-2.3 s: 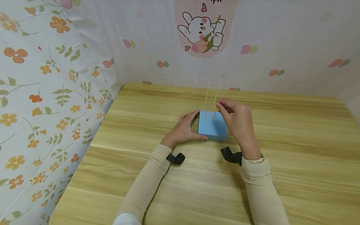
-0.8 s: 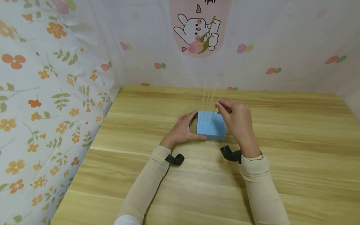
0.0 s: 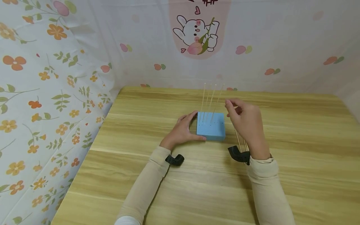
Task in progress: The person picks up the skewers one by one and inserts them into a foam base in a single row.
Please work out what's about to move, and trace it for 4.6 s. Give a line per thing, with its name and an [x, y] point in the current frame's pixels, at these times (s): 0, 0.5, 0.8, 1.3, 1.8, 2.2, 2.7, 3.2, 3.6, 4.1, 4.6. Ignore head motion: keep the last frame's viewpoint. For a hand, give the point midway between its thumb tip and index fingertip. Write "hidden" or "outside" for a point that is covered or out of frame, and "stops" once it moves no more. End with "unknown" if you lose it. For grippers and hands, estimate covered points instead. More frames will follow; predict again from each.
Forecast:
thin bamboo skewer: [244, 140] [244, 140] [244, 140] [246, 138] [249, 137] [254, 124] [229, 103] [225, 101] [223, 103] stops
right hand: [228, 102] [243, 120] [247, 134] [250, 141] [251, 138] [253, 124] [229, 106] [224, 106] [222, 107] stops

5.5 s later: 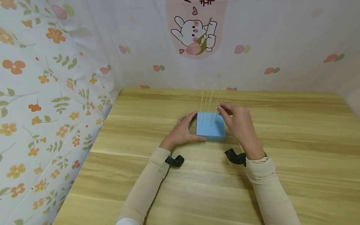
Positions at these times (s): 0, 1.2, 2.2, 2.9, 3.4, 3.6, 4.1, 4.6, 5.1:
thin bamboo skewer: [240, 147] [240, 147] [240, 147] [240, 147] [240, 147] [240, 147] [235, 139] [235, 136] [247, 121]
right hand: [220, 108] [217, 109] [218, 107] [223, 109] [246, 121] [243, 131] [238, 140] [237, 141] [244, 119]

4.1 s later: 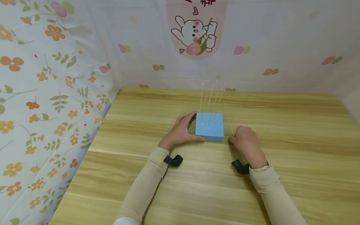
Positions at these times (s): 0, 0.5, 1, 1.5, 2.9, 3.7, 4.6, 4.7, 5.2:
thin bamboo skewer: [235, 139] [235, 136] [247, 121] [268, 108] [226, 102] [225, 103] [222, 102] stops
right hand: [237, 140] [236, 141] [244, 120] [259, 107] [227, 103] [226, 104] [222, 104] stops

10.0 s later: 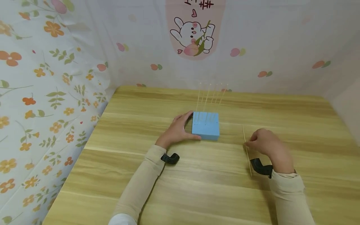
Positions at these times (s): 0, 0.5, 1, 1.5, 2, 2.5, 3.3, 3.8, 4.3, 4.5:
thin bamboo skewer: [247, 150] [247, 141] [247, 140] [255, 124] [245, 101] [237, 100] [228, 103] [225, 103] stops
right hand: [251, 147] [247, 143] [245, 145] [256, 124] [245, 98] [238, 96] [228, 103] stops

